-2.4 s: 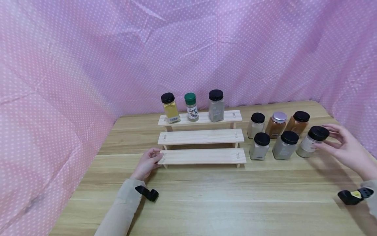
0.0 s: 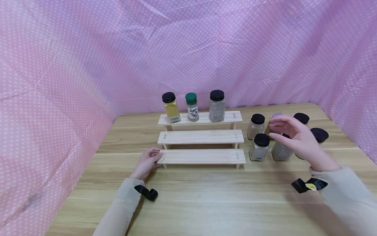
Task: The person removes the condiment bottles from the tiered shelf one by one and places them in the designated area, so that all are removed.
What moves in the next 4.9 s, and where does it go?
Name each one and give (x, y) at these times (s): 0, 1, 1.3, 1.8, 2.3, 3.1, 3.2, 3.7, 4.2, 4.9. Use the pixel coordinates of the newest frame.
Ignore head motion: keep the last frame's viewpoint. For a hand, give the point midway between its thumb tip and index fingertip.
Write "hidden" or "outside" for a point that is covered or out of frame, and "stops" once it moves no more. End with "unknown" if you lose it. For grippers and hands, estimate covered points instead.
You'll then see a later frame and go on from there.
square black-lidded jar of grey powder: (217, 107) (217, 107) (217, 107) (217, 107) (217, 107) (216, 106) (216, 106) (216, 107) (216, 110) (219, 122)
right hand: (272, 128) (236, 112) (232, 105) (224, 101) (218, 101) (216, 99) (216, 99) (216, 101) (216, 106) (221, 118)

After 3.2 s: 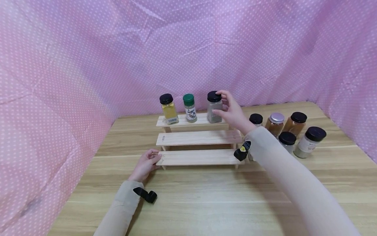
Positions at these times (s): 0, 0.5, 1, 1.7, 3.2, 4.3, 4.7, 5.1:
square black-lidded jar of grey powder: (214, 108) (214, 109) (215, 112) (219, 124) (263, 163) (263, 168) stops
right hand: (214, 101) (214, 103) (214, 108) (221, 120) (264, 164) (264, 168) (267, 170) (267, 170)

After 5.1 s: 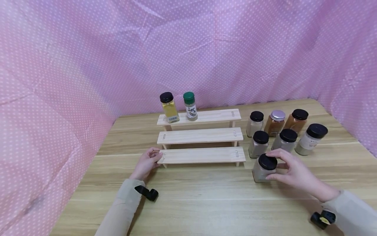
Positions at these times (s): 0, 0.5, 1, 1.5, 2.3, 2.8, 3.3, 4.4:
right hand: (268, 168) (269, 167) (269, 165) (274, 150) (240, 104) (212, 93) (205, 95) (189, 101)

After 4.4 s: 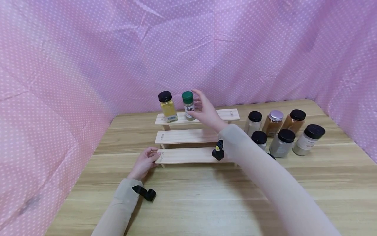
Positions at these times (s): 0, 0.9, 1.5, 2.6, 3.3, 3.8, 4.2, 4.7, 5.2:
green-capped spice shaker: (189, 106) (189, 107) (192, 106) (199, 108) (208, 120) (229, 125) (245, 128) (273, 128) (295, 142)
right hand: (188, 101) (186, 102) (188, 101) (199, 103) (210, 115) (232, 120) (249, 123) (278, 123) (300, 139)

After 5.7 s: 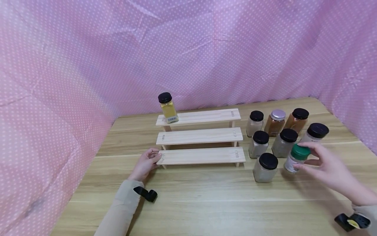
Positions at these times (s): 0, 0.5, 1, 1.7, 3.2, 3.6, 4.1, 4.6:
green-capped spice shaker: (296, 159) (294, 163) (294, 164) (295, 165) (286, 163) stops
right hand: (298, 159) (297, 163) (298, 165) (299, 164) (272, 134) (258, 111) (220, 84) (187, 88)

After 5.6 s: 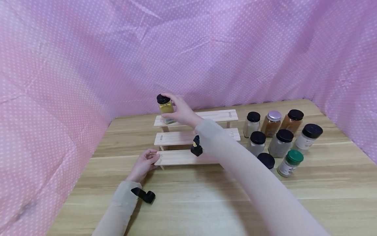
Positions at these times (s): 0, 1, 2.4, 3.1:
black-lidded jar of yellow powder: (166, 109) (169, 112) (227, 130) (309, 126)
right hand: (159, 105) (164, 109) (232, 129) (323, 124)

